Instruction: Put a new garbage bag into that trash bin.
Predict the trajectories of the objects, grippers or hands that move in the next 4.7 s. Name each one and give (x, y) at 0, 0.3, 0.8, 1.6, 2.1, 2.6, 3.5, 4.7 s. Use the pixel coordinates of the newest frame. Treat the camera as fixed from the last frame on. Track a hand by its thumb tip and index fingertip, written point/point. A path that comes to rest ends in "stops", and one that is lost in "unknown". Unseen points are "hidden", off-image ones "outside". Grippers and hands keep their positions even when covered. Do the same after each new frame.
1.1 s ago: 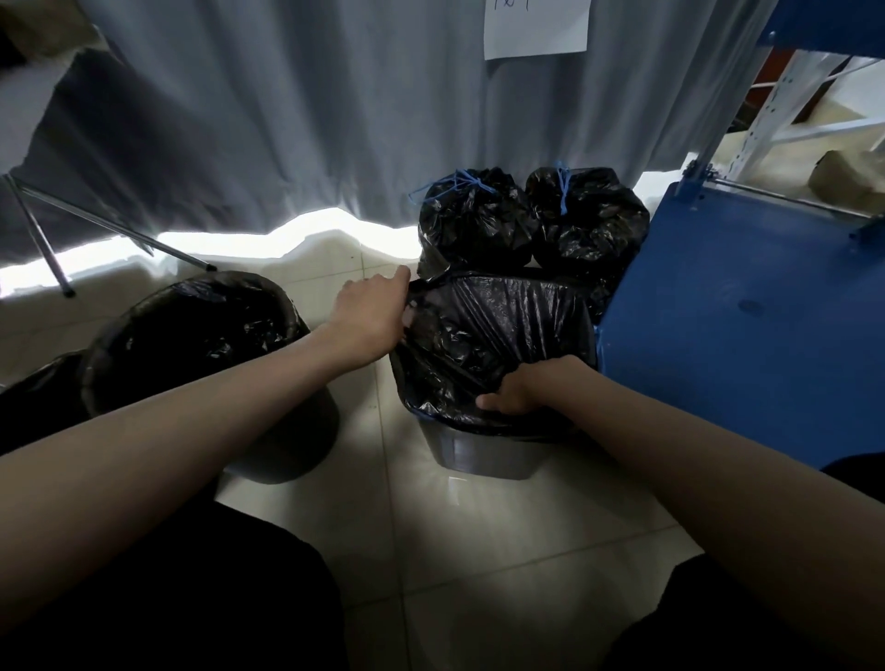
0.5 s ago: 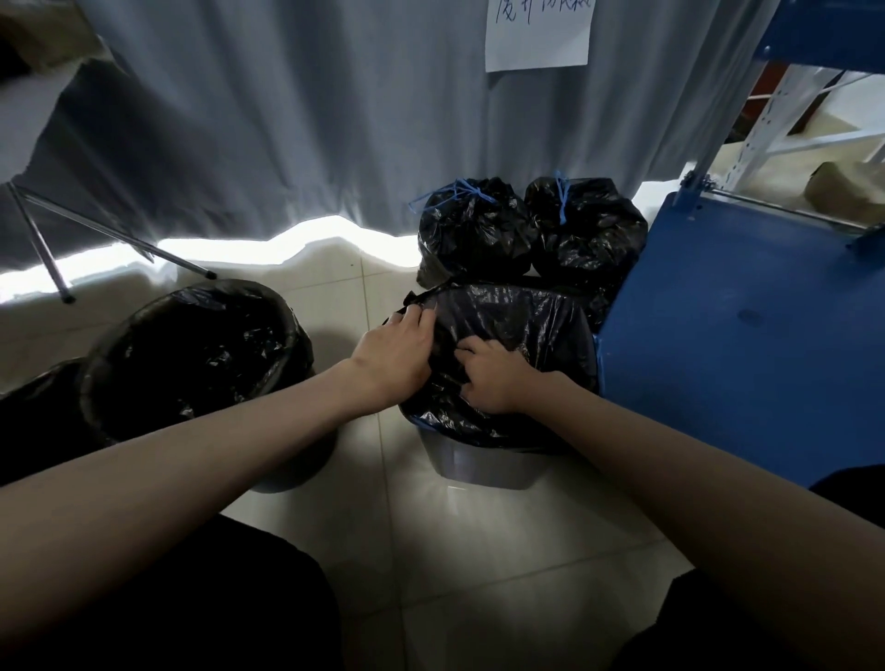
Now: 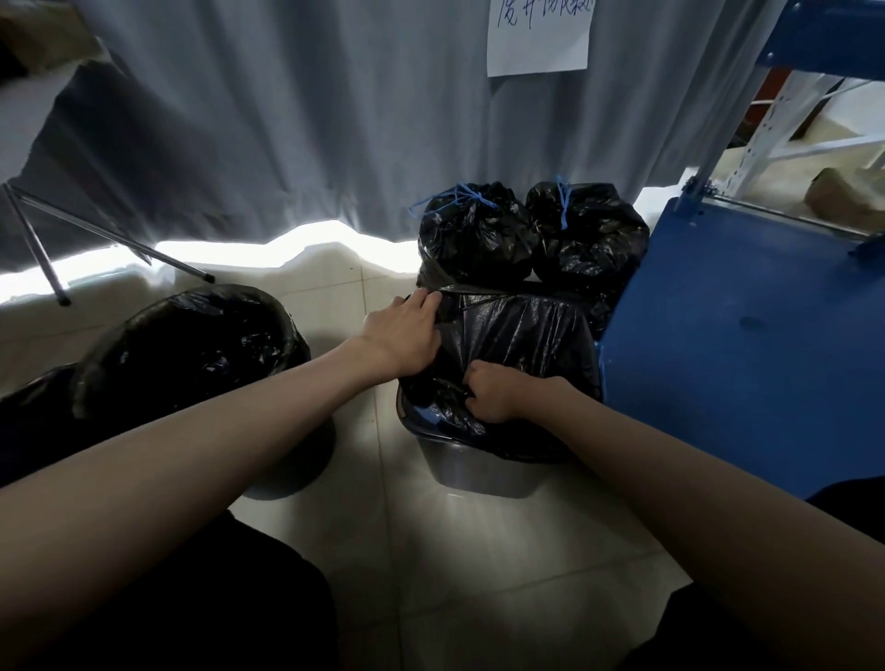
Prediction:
left hand: (438, 327)/(437, 289) (456, 306)/(459, 278) (436, 315)/(403, 303) (393, 406)/(398, 400) (397, 454)/(400, 421) (437, 347)/(447, 336) (413, 318)/(421, 294) (456, 372)/(468, 350)
right hand: (463, 398)/(470, 389) (476, 369)/(477, 348) (513, 385)/(529, 353) (475, 438)/(486, 435) (492, 462)/(491, 414) (505, 473)/(524, 425) (493, 411)/(536, 421) (526, 418)/(534, 403)

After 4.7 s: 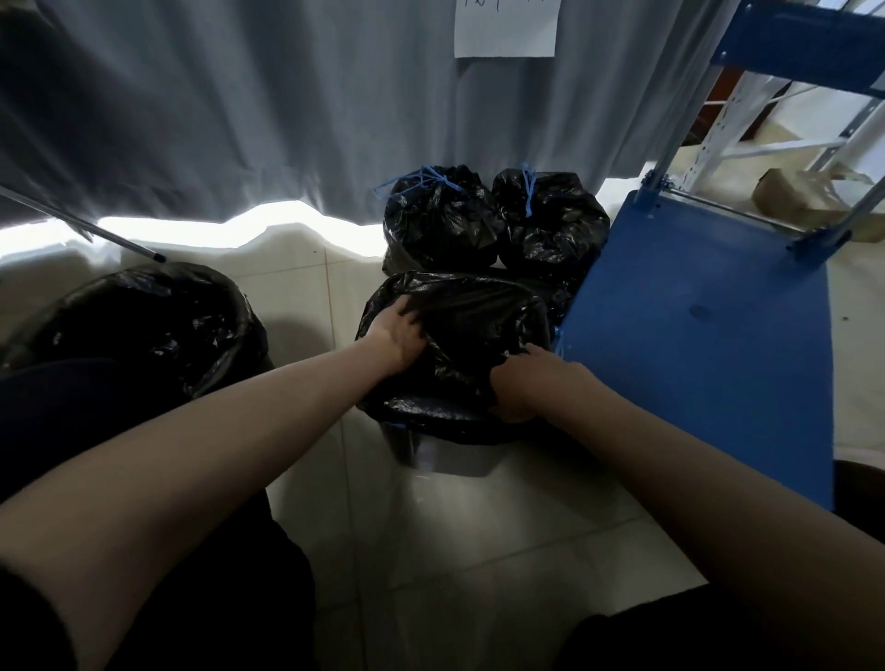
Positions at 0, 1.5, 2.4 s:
black garbage bag: (456, 353) (456, 352) (430, 345)
gray rectangular trash bin: (454, 411) (452, 409) (434, 402)
left hand: (419, 355)/(432, 333) (411, 404)/(402, 388) (367, 376)/(357, 315)
right hand: (487, 398)/(495, 385) (488, 399)/(503, 385) (492, 369)/(506, 334)

